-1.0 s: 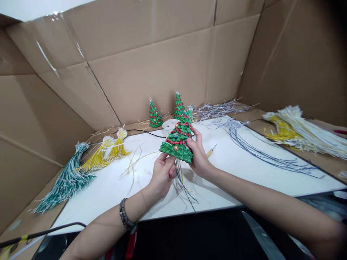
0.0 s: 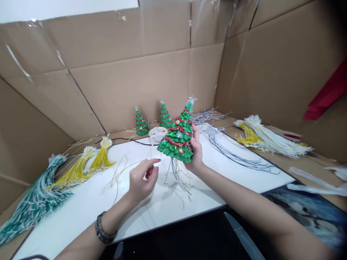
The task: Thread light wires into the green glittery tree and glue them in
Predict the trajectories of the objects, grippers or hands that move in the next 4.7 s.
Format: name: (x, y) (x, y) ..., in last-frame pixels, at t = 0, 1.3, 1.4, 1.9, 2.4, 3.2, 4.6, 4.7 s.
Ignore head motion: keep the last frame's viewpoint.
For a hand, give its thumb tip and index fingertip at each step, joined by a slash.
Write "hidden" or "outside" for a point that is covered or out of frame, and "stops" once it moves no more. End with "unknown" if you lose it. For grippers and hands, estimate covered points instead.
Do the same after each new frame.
green glittery Christmas tree: (180, 135) (168, 148) (169, 148) (138, 129) (119, 124) (122, 128) (130, 126) (131, 126)
white hot glue gun: (157, 134) (157, 134) (157, 134) (157, 134) (157, 136) (188, 122) (161, 160) (161, 160)
left hand: (156, 167)/(160, 163) (146, 162)/(160, 160) (145, 159)/(163, 159) (126, 144)/(138, 143) (117, 144)/(119, 139) (118, 144)/(127, 142) (124, 147)/(131, 146) (124, 147)/(131, 147)
right hand: (191, 138)/(189, 124) (174, 155)/(179, 133) (175, 158)/(178, 134) (170, 124)/(166, 122) (155, 129)/(156, 128) (180, 124)/(179, 131) (155, 171)/(162, 173) (155, 171)/(163, 173)

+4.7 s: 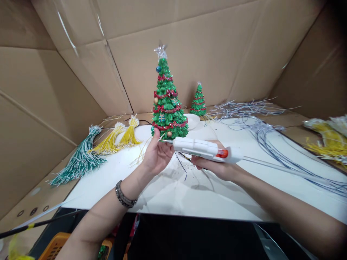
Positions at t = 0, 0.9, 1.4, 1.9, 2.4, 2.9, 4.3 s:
white hot glue gun: (203, 149) (203, 150) (203, 149) (203, 150) (204, 150) (203, 149) (216, 135)
right hand: (191, 160)/(200, 165) (192, 160)/(202, 164) (192, 160)/(203, 164) (192, 159)/(203, 165) (194, 158)/(202, 164) (193, 158)/(205, 164) (199, 147)/(199, 152)

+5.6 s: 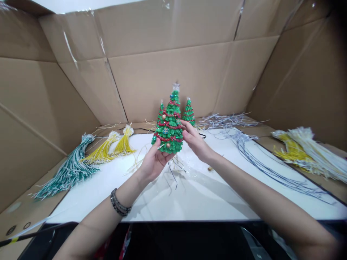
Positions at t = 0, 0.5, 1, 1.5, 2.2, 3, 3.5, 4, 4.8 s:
green glittery Christmas tree: (170, 126) (190, 142) (193, 147) (195, 147) (196, 147) (193, 148) (190, 145) (193, 142) (186, 151)
left hand: (160, 139)/(169, 137) (182, 161)/(182, 157) unknown
right hand: (179, 131)/(175, 123) (197, 135)/(187, 133) (201, 153)/(191, 139) (206, 148)/(194, 142) (208, 146)/(194, 141) (202, 144)/(192, 142) (197, 138)/(193, 136) (199, 136)/(198, 133) (193, 140)/(184, 145)

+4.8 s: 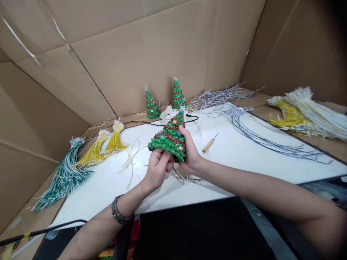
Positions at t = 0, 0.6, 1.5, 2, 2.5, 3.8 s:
green glittery Christmas tree: (172, 138) (174, 134) (174, 136) (172, 140) (172, 141) (146, 131)
left hand: (173, 148)/(167, 159) (174, 149)/(159, 159) (174, 145)/(166, 152) (181, 150)/(173, 156) (178, 148)/(172, 151) (134, 136)/(151, 128)
right hand: (178, 125)/(171, 132) (179, 126)/(178, 124) (179, 130)/(176, 126) (177, 127)/(170, 130) unknown

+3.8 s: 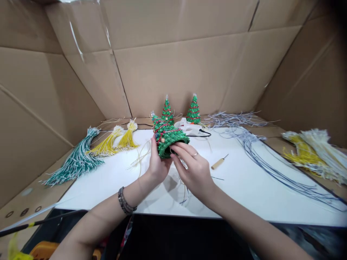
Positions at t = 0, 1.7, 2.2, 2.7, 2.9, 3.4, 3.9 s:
green glittery Christmas tree: (166, 136) (185, 199) (187, 200) (186, 187) (188, 187) (193, 186) (195, 197)
left hand: (153, 137)/(169, 134) (169, 179)/(187, 187) (171, 179)/(189, 183) unknown
right hand: (175, 157)/(169, 153) (192, 235)/(194, 255) (199, 226)/(198, 248) (184, 206)/(183, 210) (183, 205)/(183, 212) (190, 207)/(185, 207) (197, 224)/(184, 213)

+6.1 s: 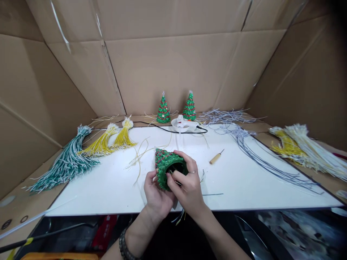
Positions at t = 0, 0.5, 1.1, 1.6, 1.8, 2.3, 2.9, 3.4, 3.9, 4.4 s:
right hand: (172, 173)/(174, 186) (175, 173)/(177, 186) (178, 171)/(182, 187) (180, 171)/(186, 188) (179, 170)/(186, 186) (182, 172)/(178, 173) (178, 173)/(176, 169) (177, 175)/(174, 167) (179, 176)/(175, 170) (179, 178)/(176, 173)

